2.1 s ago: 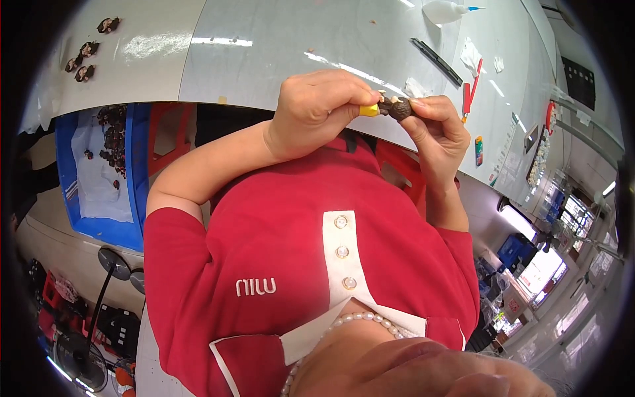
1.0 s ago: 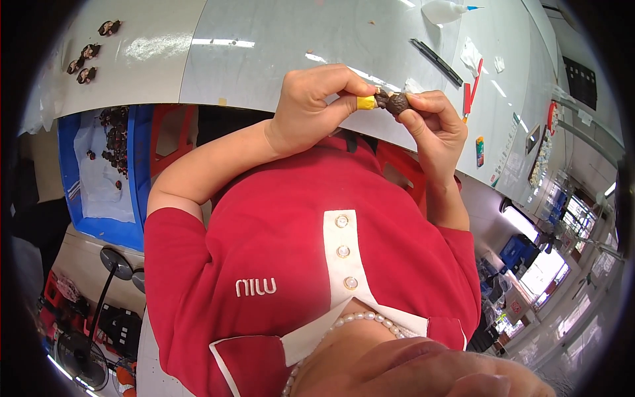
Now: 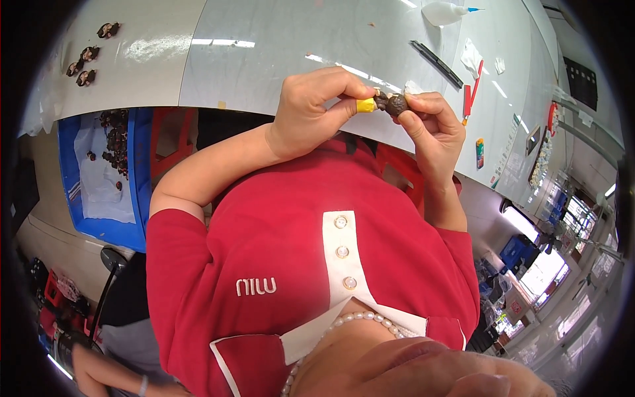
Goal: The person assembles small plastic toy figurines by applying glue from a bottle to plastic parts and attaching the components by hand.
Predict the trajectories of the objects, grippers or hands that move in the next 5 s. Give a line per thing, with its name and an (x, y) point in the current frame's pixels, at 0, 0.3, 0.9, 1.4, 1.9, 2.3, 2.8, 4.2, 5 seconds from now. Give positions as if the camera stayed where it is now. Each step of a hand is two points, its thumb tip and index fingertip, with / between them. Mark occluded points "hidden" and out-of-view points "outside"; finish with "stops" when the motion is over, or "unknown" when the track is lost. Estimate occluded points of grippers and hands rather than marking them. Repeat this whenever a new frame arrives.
dark-haired toy figurine: (392, 103) (394, 108) (394, 112) (396, 109) (395, 107) (397, 104) (399, 105) (381, 103) (379, 99)
left hand: (361, 98)/(367, 93) (365, 105)/(373, 91) (365, 117)/(392, 107) (372, 111)/(396, 103) (368, 106)/(393, 100) (370, 101)/(395, 98) (374, 103)/(397, 98) (361, 102)/(379, 95) unknown

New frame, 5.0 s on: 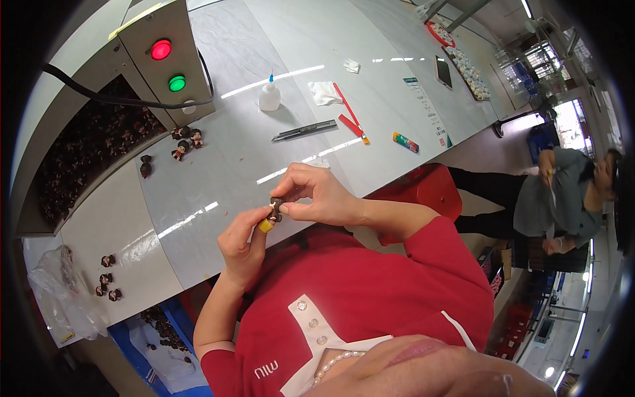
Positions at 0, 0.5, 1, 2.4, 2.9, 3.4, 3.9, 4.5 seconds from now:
right hand: (286, 206)/(277, 196) (292, 200)/(281, 191) (292, 203)/(280, 191) (284, 200)/(275, 195) (282, 196)/(273, 194) (284, 197)/(272, 192) (280, 194)/(272, 196) (279, 194)/(272, 192)

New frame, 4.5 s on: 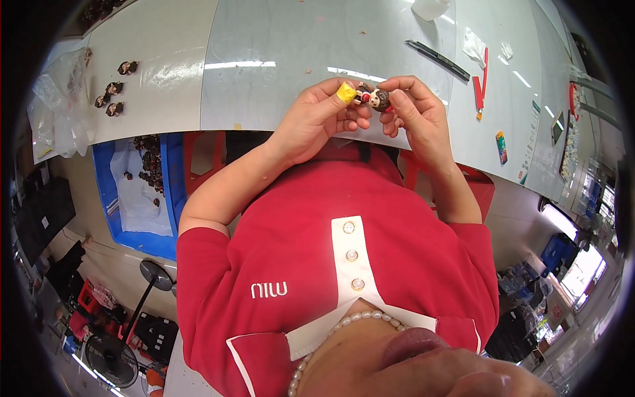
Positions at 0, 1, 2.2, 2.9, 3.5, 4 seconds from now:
dark-haired toy figurine: (373, 98) (378, 102) (370, 97) (358, 82) (350, 76) (338, 71)
left hand: (347, 86)/(366, 90) (365, 122)/(368, 100) (365, 125)/(363, 83) (340, 95)/(352, 71) (336, 94)/(333, 50) (323, 88)/(332, 50)
right hand: (392, 93)/(380, 86) (396, 82)/(377, 93) (389, 73)/(372, 87) (381, 71)/(368, 69) (367, 84)/(366, 63) (356, 83)/(357, 60)

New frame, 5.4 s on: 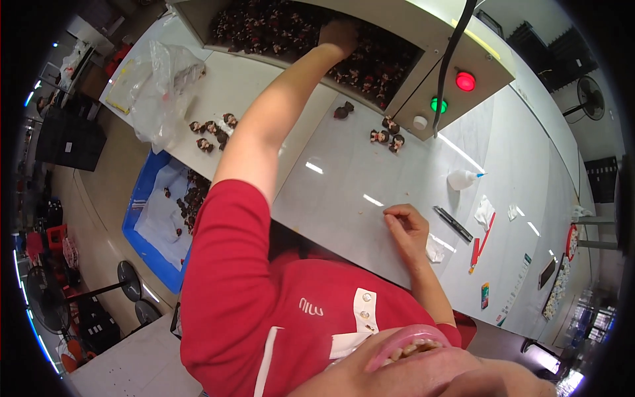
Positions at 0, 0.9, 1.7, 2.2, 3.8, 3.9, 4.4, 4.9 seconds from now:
toy figurine with red bow: hidden (360, 68) (386, 214) (378, 222) (382, 229) stops
left hand: (353, 35)/(353, 31) (351, 66)/(351, 57) (374, 214)/(381, 199) (370, 221)/(378, 210) (381, 240)/(382, 218) (380, 240)/(383, 215) (371, 241)/(377, 214) (373, 236)/(375, 215)
right hand: (389, 217)/(390, 212) (388, 221)/(387, 218) (383, 229)/(396, 205) (391, 227)/(388, 204) (396, 223)/(386, 219) (397, 226)/(387, 219) (399, 221)/(390, 215) (397, 232)/(395, 219)

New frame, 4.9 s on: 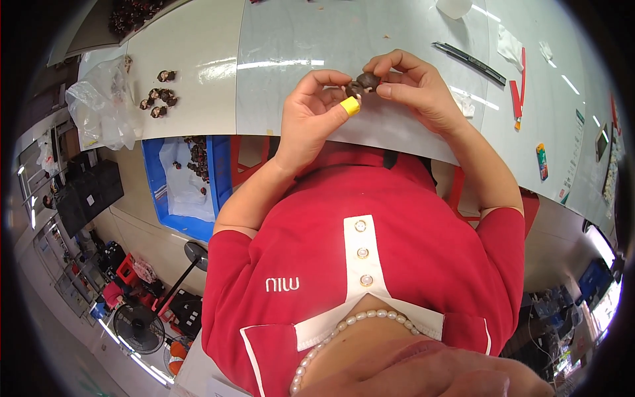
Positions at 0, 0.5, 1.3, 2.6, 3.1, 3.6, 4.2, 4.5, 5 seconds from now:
toy figurine with red bow: (362, 85) (359, 92) (362, 96) (353, 89) (359, 96) (361, 92) (359, 87) (352, 81) (349, 79)
left hand: (353, 103)/(347, 76) (344, 96)/(343, 69) (338, 85)/(370, 77) (344, 96)/(359, 72) (359, 101)/(364, 83) (351, 100)/(366, 78) (350, 87)/(367, 75) (329, 77)/(362, 73) (328, 75)/(363, 70)
right hand: (385, 87)/(377, 72) (376, 96)/(361, 79) (373, 109)/(368, 86) (375, 92)/(369, 73) (378, 94)/(371, 88) (379, 90)/(371, 85) (377, 89)/(368, 82) (376, 86)/(366, 74) (401, 59)/(395, 42)

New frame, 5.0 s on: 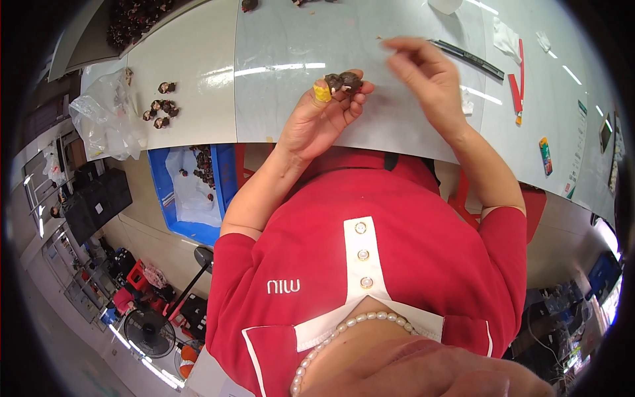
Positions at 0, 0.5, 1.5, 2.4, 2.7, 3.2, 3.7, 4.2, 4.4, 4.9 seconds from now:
toy figurine with red bow: (343, 83) (324, 86) (308, 87) (305, 86) (304, 87) (302, 84) (319, 89) (335, 100) (338, 106) (330, 120)
white glue bottle with blue tip: (446, 4) outside (385, 116) (371, 115) (356, 107) (358, 102) (465, 10) (463, 6) (456, 5) (456, 5)
left hand: (321, 81)/(358, 73) (297, 90)/(339, 71) (286, 92)/(317, 75) (290, 94)/(311, 76) (287, 94)/(310, 77) (286, 90)/(307, 75) (291, 95)/(329, 84) (294, 100)/(355, 86) (297, 107)/(361, 89) (293, 116)/(356, 98)
right hand: (393, 61)/(387, 44) (435, 5)/outside (381, 125)/(386, 100) (367, 125)/(372, 99) (364, 116)/(360, 91) (362, 114)/(359, 90) (457, 9)/(466, 3) (471, 3)/outside (492, 14)/(500, 6) (348, 132)/(335, 112)

